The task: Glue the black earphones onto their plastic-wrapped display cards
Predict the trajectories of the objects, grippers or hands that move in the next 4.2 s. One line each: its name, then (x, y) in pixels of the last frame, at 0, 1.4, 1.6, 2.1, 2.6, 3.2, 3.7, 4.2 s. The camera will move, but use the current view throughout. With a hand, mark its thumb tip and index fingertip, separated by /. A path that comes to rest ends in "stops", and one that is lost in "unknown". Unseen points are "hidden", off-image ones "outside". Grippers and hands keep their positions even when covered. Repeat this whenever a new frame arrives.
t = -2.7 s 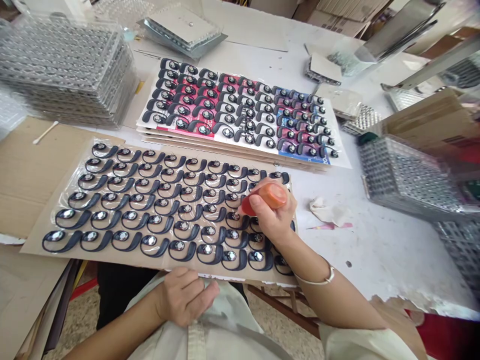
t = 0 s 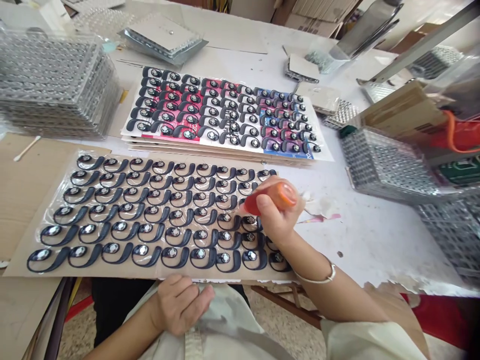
red-orange glue bottle: (270, 198) (258, 204) (257, 205) (256, 210) (257, 211) (256, 213) stops
right hand: (257, 195)/(258, 196) (240, 202)/(246, 200) (238, 204)/(245, 202) (237, 208)/(245, 207) (238, 209)/(246, 206) (238, 213)/(245, 210) (237, 212)/(242, 210) (235, 213)/(241, 209)

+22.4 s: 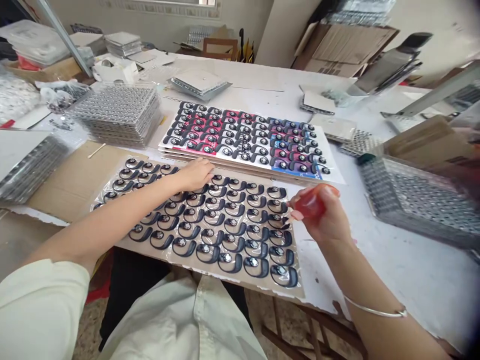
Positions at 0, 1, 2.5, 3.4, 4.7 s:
red-orange glue bottle: (311, 204) (284, 165) (295, 161) (264, 176) (258, 178)
brown cardboard sheet of black earphones: (199, 217) (194, 216) (193, 231) stops
left hand: (213, 175)/(214, 172) (203, 177)/(213, 176) (210, 181)/(212, 184) (232, 195)/(224, 192) (231, 196)/(224, 191)
right hand: (322, 187)/(309, 193) (290, 154)/(278, 161) (304, 149)/(288, 158) (256, 173)/(258, 171) (248, 176)/(253, 173)

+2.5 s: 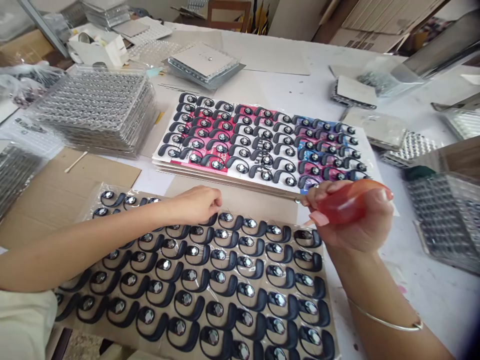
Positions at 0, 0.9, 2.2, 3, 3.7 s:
red-orange glue bottle: (349, 203) (298, 221) (288, 221) stops
left hand: (217, 207)/(219, 208) (245, 226)/(234, 218) stops
right hand: (372, 191)/(334, 193) (286, 216)/(288, 210) (273, 216)/(280, 211) stops

